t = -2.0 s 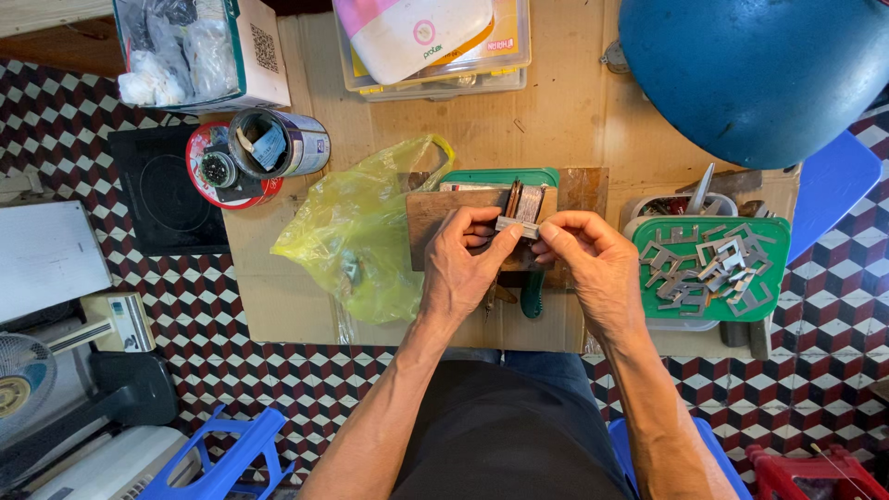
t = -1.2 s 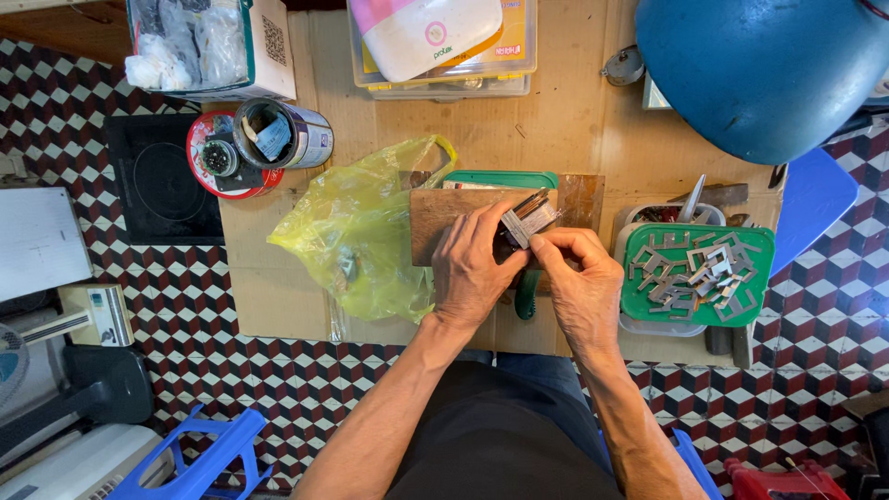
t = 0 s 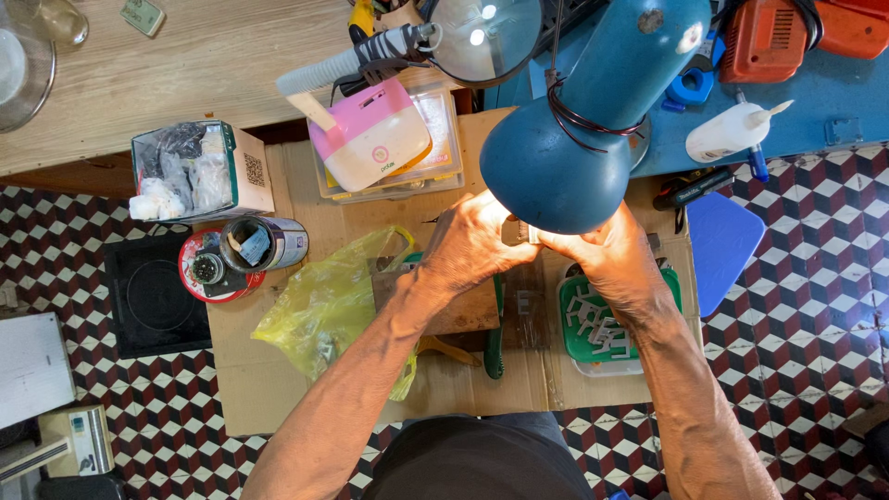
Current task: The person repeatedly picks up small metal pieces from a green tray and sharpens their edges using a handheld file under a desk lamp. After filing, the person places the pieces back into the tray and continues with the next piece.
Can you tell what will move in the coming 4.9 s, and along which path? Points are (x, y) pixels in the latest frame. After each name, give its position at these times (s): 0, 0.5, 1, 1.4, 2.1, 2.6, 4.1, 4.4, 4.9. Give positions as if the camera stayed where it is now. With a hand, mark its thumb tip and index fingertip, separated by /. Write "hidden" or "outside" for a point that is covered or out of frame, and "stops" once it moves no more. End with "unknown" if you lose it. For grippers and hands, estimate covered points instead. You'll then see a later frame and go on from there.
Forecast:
small transformer with laminated core: (526, 233) (526, 228) (526, 227) (524, 228) (521, 227) (520, 224) (443, 289) stops
left hand: (535, 238)/(528, 218) (532, 236)/(532, 206) (530, 236)/(531, 208) (530, 234)/(530, 206) (524, 238)/(531, 201) (521, 242)/(532, 187) (454, 311)/(434, 277) stops
right hand: (543, 233)/(553, 200) (540, 230)/(545, 208) (542, 230)/(546, 207) (538, 228)/(539, 209) (532, 228)/(532, 213) (533, 226)/(532, 213) (521, 308)/(534, 301) (521, 310)/(528, 303) (524, 326)/(527, 319)

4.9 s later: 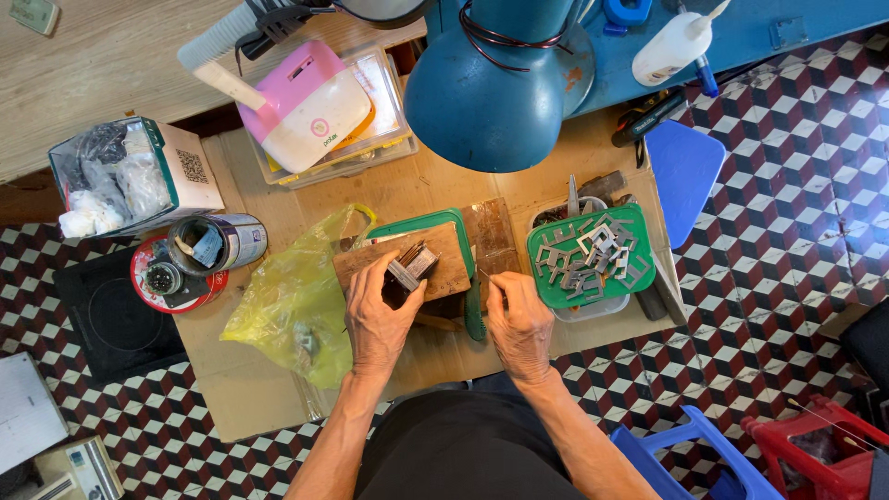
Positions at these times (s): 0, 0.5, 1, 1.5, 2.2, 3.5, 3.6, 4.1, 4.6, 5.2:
E-shaped metal lamination: (486, 276) (450, 253) (460, 233) (453, 256) (458, 274) stops
E-shaped metal lamination: hidden hidden hidden hidden hidden (595, 285) (585, 285) (572, 284) (541, 280) (465, 271)
left hand: (422, 284)/(393, 252) (420, 287)/(390, 256) (418, 285)/(388, 253) (419, 285)/(390, 253) (418, 294)/(365, 246) (602, 300)/(582, 268) (595, 299)/(576, 267) (583, 301)/(567, 269) (554, 297)/(524, 265) (467, 318)/(456, 299)
right hand: (494, 284)/(497, 276) (465, 266)/(463, 251) (471, 252)/(472, 238) (461, 259)/(463, 253) (562, 313)/(579, 305) (614, 310)/(622, 304) (603, 307)/(609, 299) (581, 303)/(587, 293) (560, 303)/(559, 292) (469, 282)/(483, 276)

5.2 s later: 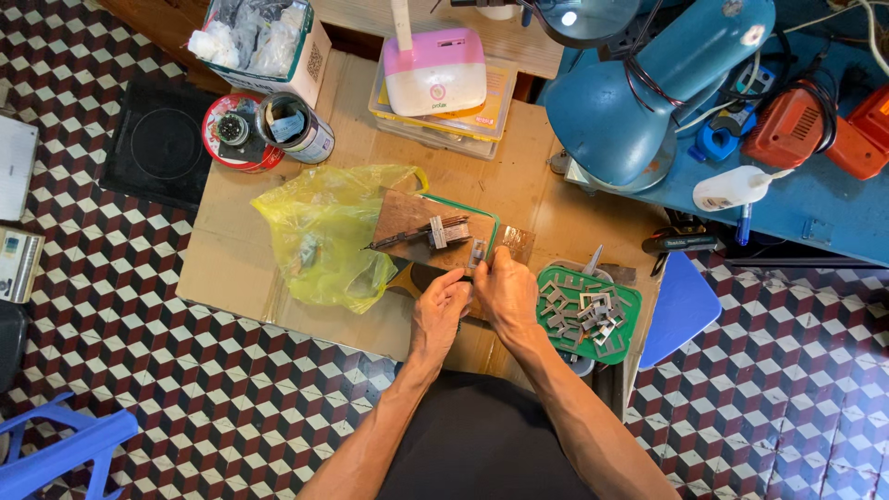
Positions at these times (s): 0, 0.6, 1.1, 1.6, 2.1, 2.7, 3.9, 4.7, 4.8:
E-shaped metal lamination: (478, 251) (478, 251) (478, 251) (478, 251) (478, 253) (496, 248) (538, 215) (519, 261) (500, 266)
E-shaped metal lamination: (485, 253) (507, 272) (509, 280) (506, 283) (479, 249) (495, 247) (540, 217) (519, 260) (501, 265)
left hand: (463, 290)/(462, 274) (466, 276)/(460, 264) (442, 315)/(443, 306) (452, 303)/(455, 293) (458, 276)/(466, 248) (468, 284)/(483, 255) (534, 239)/(544, 183) (515, 270)/(525, 221) (495, 274)/(504, 223)
right hand: (483, 262)/(495, 267) (511, 273)/(510, 265) (505, 286)/(529, 284) (504, 293)/(509, 299) (478, 260)/(485, 254) (490, 261)/(491, 261) (549, 221)/(532, 218) (530, 253)/(510, 248) (512, 260)/(490, 256)

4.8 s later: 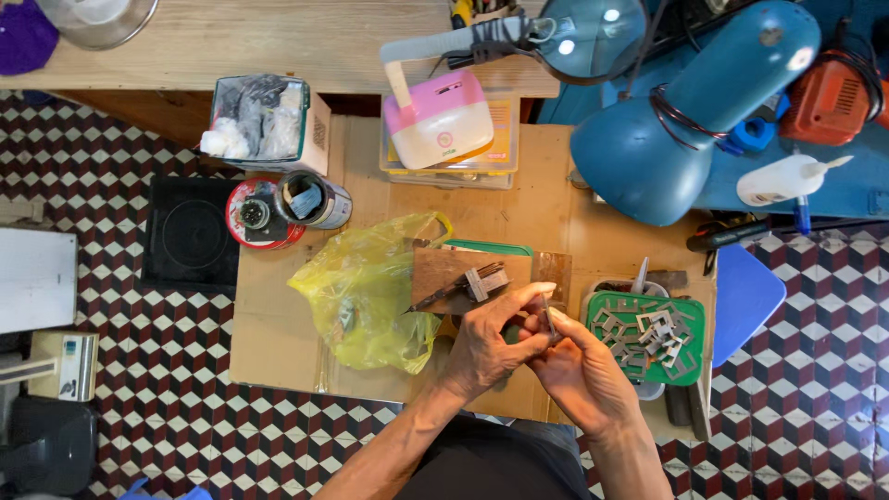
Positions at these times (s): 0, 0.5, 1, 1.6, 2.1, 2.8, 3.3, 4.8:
E-shaped metal lamination: (549, 319) (495, 283) (452, 254) (457, 269) stops
E-shaped metal lamination: (551, 324) (625, 345) (684, 362) hidden hidden hidden hidden hidden
left hand: (548, 336)/(547, 283) (425, 273)/(421, 240) (435, 270)/(452, 230) (663, 411)/(658, 370) (681, 369)/(679, 330) (668, 347)/(660, 329) (622, 325)/(613, 314) (620, 375)/(612, 365)
right hand: (560, 314)/(536, 312) (549, 330)/(533, 323) (706, 366)/(698, 358) (707, 332)/(713, 320) (728, 347)/(724, 340) (709, 364)/(710, 356) (689, 385)/(713, 360) (686, 376)/(710, 354)

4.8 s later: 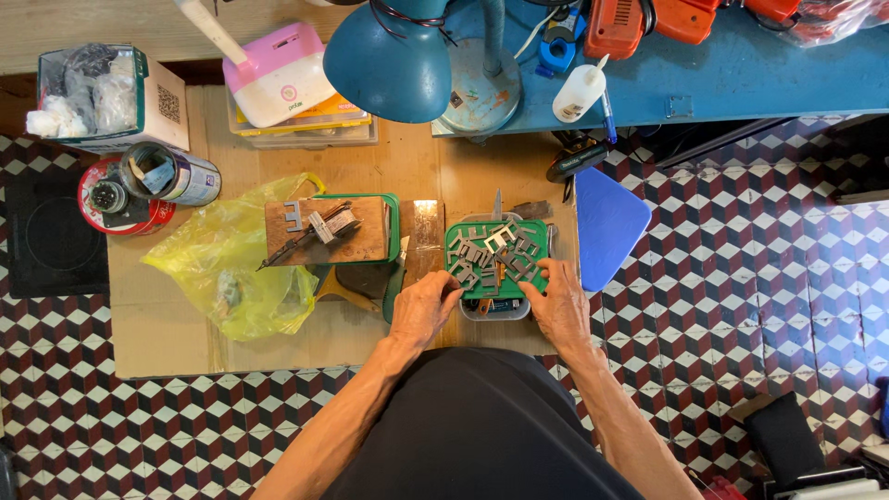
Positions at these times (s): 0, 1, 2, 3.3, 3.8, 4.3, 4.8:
E-shaped metal lamination: hidden hidden (524, 249) (514, 270) (506, 269) (504, 270) (511, 265)
left hand: (460, 293)/(452, 286) (503, 291)/(497, 277) (467, 275)/(459, 268) (483, 261)/(505, 269) (487, 267)/(498, 273) (485, 267)/(488, 278) (482, 273)/(480, 273)
right hand: (521, 285)/(539, 263) (531, 280)/(536, 279) (533, 261)/(540, 255) (537, 274)/(531, 273) (527, 274)/(522, 274) (529, 272)/(524, 271) (528, 271)/(521, 261)

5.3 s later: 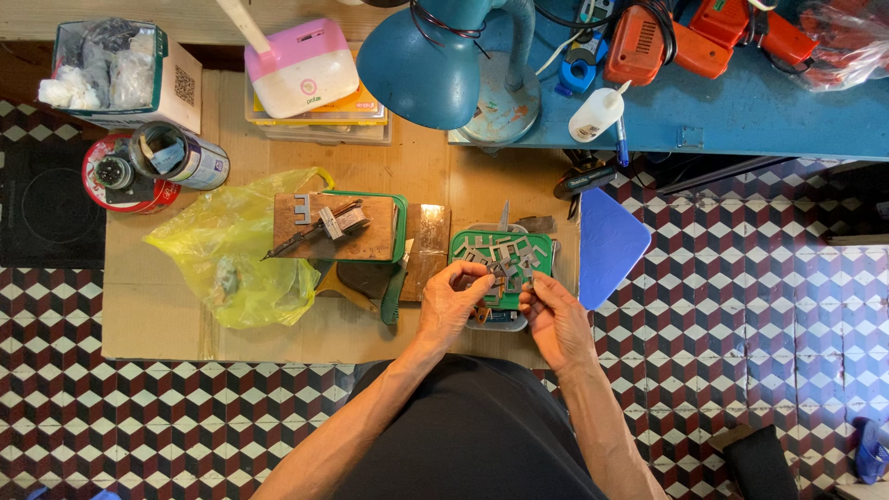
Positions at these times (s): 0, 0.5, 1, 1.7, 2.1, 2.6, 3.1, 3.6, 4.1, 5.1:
E-shaped metal lamination: (496, 276) (481, 267) (474, 253) (463, 254) (474, 254) (530, 260) (543, 275) (545, 276) (539, 282) hidden
E-shaped metal lamination: hidden hidden hidden hidden hidden hidden (477, 272) (487, 287) (483, 284) (326, 245)
left hand: (490, 278)/(488, 276) (469, 267)/(475, 271) (467, 265)/(468, 256) (447, 252)/(452, 243) (444, 252)/(457, 240) (516, 266)/(517, 262) (458, 266)/(472, 259) (467, 285)/(475, 275) (479, 271)/(482, 268) (305, 242)/(335, 240)
right hand: (541, 283)/(531, 274) (535, 275)/(533, 269) (483, 259)/(466, 256) (478, 251)/(467, 250) (493, 245)/(481, 253) (549, 258)/(538, 262) (553, 275)/(546, 276) (554, 275)/(550, 278) (551, 279)/(541, 281) (390, 286)/(416, 262)

